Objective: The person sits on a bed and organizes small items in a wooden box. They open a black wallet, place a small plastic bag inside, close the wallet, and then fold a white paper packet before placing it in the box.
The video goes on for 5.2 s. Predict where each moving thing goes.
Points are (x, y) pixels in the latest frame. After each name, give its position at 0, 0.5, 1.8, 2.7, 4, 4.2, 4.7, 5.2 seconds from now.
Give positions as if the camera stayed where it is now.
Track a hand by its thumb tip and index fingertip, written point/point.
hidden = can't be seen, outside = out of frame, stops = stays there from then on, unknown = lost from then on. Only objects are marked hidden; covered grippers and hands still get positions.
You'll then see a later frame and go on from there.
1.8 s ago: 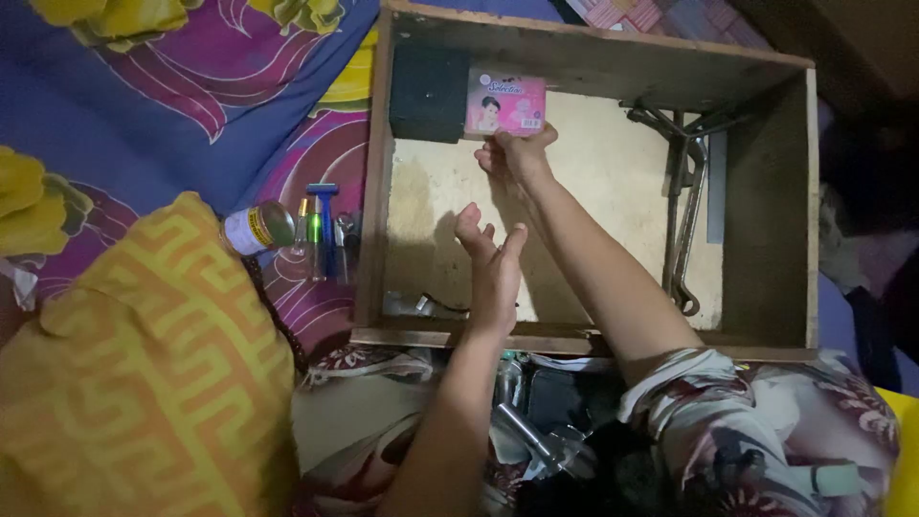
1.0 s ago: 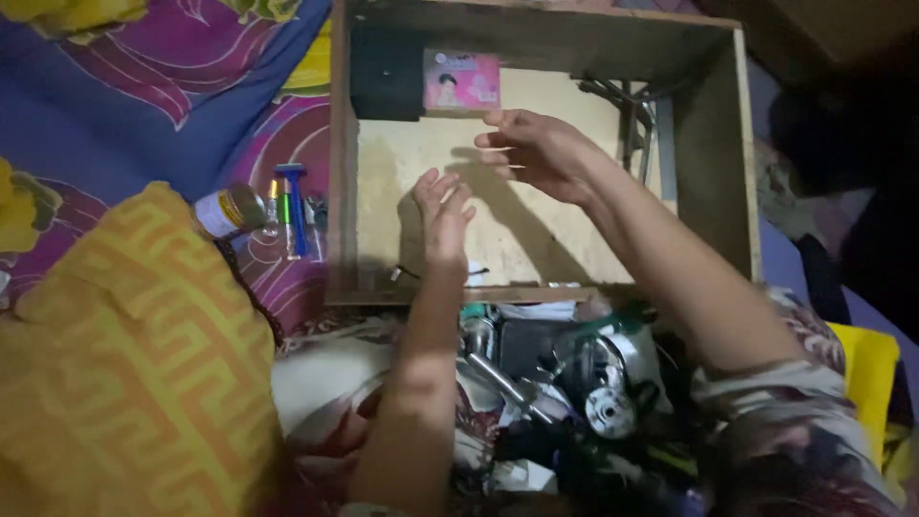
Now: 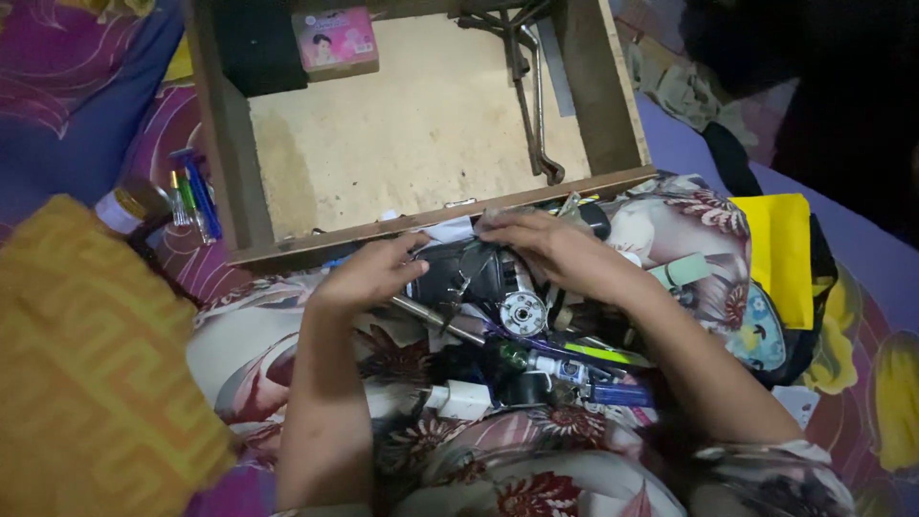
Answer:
black zip wallet: (458, 271) (457, 276) (422, 222) (395, 197) (345, 155) (384, 160) (411, 176) (408, 171)
left hand: (425, 266)/(430, 243) (436, 293)/(431, 260) (406, 222)/(389, 165) (352, 179)/(338, 157) (357, 139)/(295, 136) (409, 168)/(336, 117) (437, 213)/(395, 128) (426, 197)/(398, 126)
right hand: (520, 252)/(482, 243) (516, 263)/(494, 249) (519, 230)/(505, 197) (414, 212)/(404, 126) (364, 170)/(357, 145) (385, 112)/(373, 89) (404, 134)/(396, 126) (414, 136)/(406, 125)

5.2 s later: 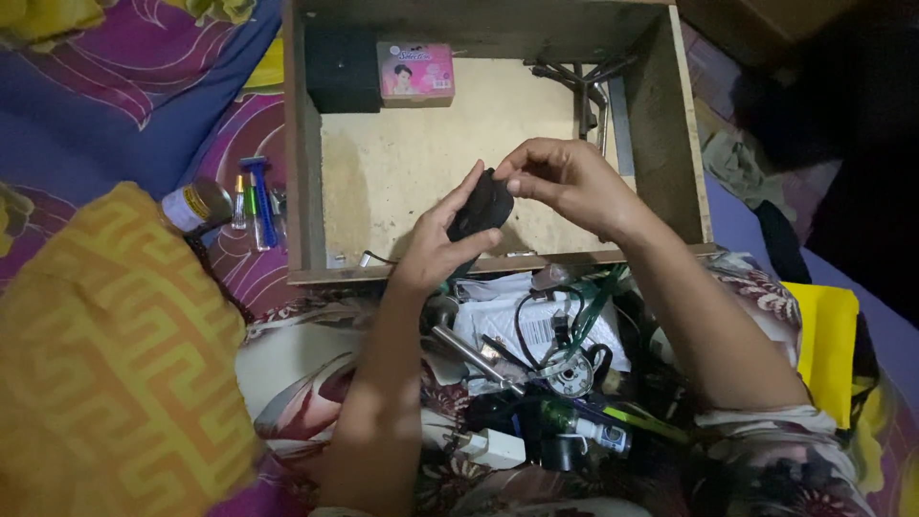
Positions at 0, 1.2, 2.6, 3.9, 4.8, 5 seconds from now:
black zip wallet: (480, 213) (453, 208) (433, 214) (467, 215) (480, 218) (482, 225)
left hand: (498, 242)/(480, 169) (464, 204)/(436, 140) (442, 181)/(400, 181) (479, 233)/(424, 191) (482, 247)/(440, 213) (490, 245)/(448, 216)
right hand: (503, 186)/(495, 174) (460, 184)/(465, 149) (468, 255)/(468, 253) (505, 207)/(498, 194) (529, 209)/(513, 214) (529, 220)/(494, 225)

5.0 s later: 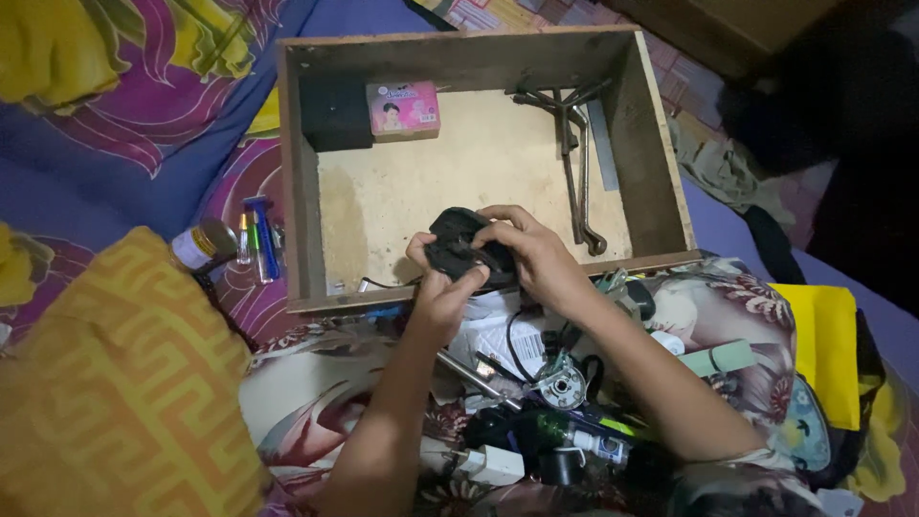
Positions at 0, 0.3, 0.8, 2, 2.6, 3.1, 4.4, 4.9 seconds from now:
black zip wallet: (467, 247) (468, 250) (474, 247) (473, 244) (450, 265) (470, 299) (449, 302) (447, 301)
small clear plastic bag of dark items: hidden hidden hidden (522, 230) (526, 260) (542, 252) (529, 244) (527, 241)
left hand: (478, 266)/(437, 241) (486, 274)/(441, 240) (492, 275)/(456, 216) (477, 249)/(439, 216) (439, 247)/(448, 232) (442, 266)/(493, 236) (413, 286)/(471, 204) (413, 282)/(489, 217)
right hand: (508, 240)/(475, 247) (487, 256)/(488, 244) (498, 235)/(484, 238) (552, 206)/(548, 210) (553, 271)/(601, 222) (579, 257)/(579, 254) (538, 274)/(517, 252) (542, 276)/(521, 267)

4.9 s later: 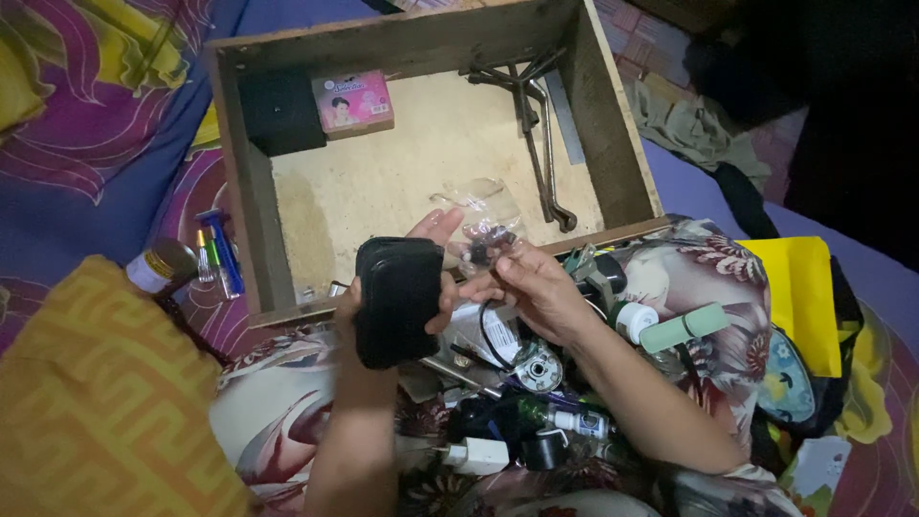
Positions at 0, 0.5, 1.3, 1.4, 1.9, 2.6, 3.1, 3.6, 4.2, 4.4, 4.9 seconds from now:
left hand: (354, 286)/(436, 208) (357, 292)/(440, 215) (363, 278)/(445, 206) (361, 281)/(445, 205) (361, 282)/(446, 206) (368, 280)/(451, 208) (371, 285)/(459, 213) (363, 281)/(449, 208) stops
right hand: (499, 262)/(478, 255) (499, 262)/(486, 257) (476, 274)/(486, 243) (475, 274)/(486, 246) (475, 275)/(488, 243) (485, 269)/(490, 252) (485, 269)/(491, 248) (483, 271)/(480, 251) (475, 279)/(479, 255) (474, 277)/(479, 253) (484, 267)/(474, 257)

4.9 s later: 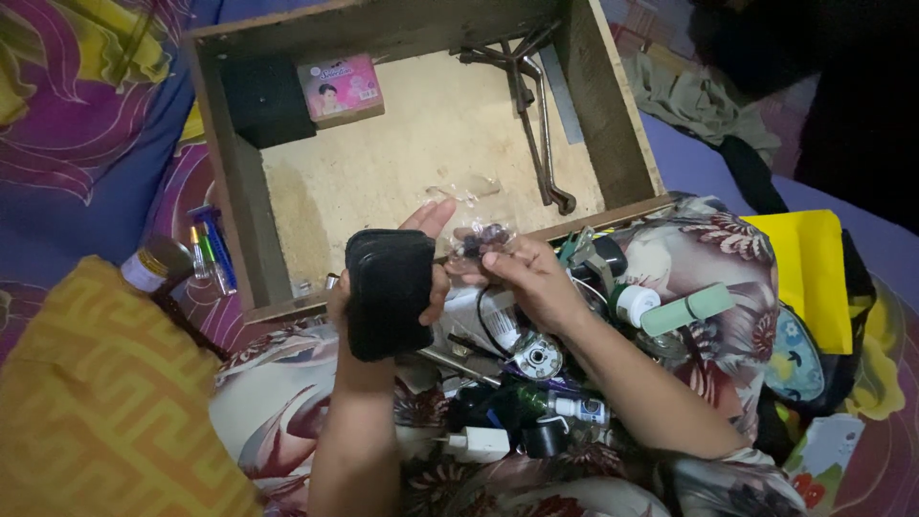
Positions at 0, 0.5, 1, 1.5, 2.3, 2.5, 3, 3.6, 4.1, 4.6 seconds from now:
black zip wallet: (389, 293) (390, 291) (390, 291) (392, 292) (391, 290) (392, 292) (392, 292) (396, 279) (415, 252) (428, 254)
small clear plastic bag of dark items: (475, 225) (474, 225) (475, 227) (475, 226) (473, 236) (473, 238) (475, 238) (510, 206) (511, 197) (485, 209)
left hand: (342, 282)/(433, 200) (342, 281)/(432, 198) (343, 280)/(432, 197) (345, 284)/(436, 198) (345, 282)/(433, 198) (345, 284)/(436, 199) (347, 284)/(433, 202) (355, 265)/(416, 188) (413, 245)/(374, 227) (441, 254)/(394, 234)
right hand: (475, 257)/(466, 247) (491, 241)/(476, 251) (490, 251)/(489, 266) (483, 246)/(476, 229) (497, 243)/(477, 233) (491, 246)/(473, 230) (498, 238)/(476, 228) (538, 207)/(521, 200) (537, 205)/(522, 190) (501, 228)/(503, 223)

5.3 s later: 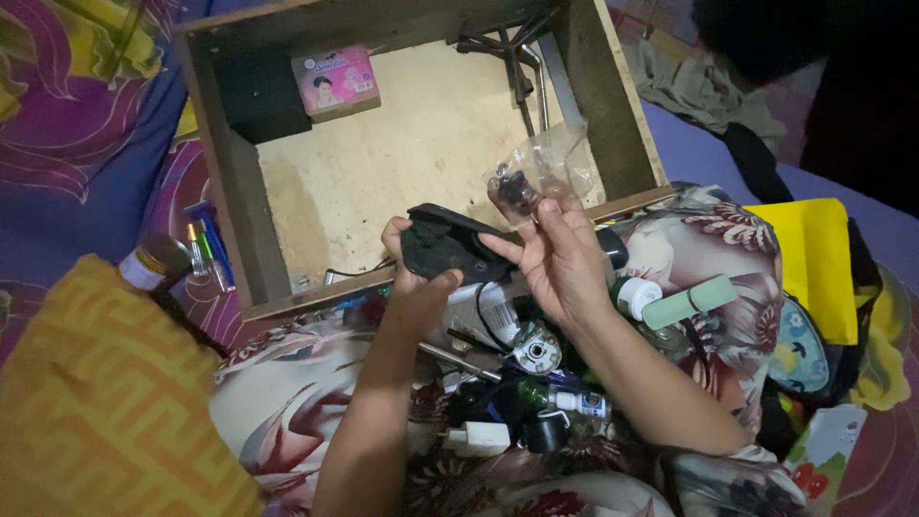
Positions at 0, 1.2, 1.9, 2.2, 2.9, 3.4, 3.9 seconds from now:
black zip wallet: (454, 246) (439, 237) (432, 242) (430, 239) (443, 226) stops
small clear plastic bag of dark items: (537, 175) (459, 250) (455, 234) (453, 240) (447, 232) (443, 241) (442, 240)
left hand: (461, 269)/(413, 225) (460, 258)/(419, 227) (465, 259)/(410, 224) (451, 255)/(401, 229) (461, 254)/(412, 195) stops
right hand: (543, 203)/(546, 189) (468, 257)/(484, 242) (491, 249)/(468, 235) (472, 269)/(465, 232) (466, 252)/(472, 257) (472, 261)/(462, 259) (480, 255)/(461, 246)

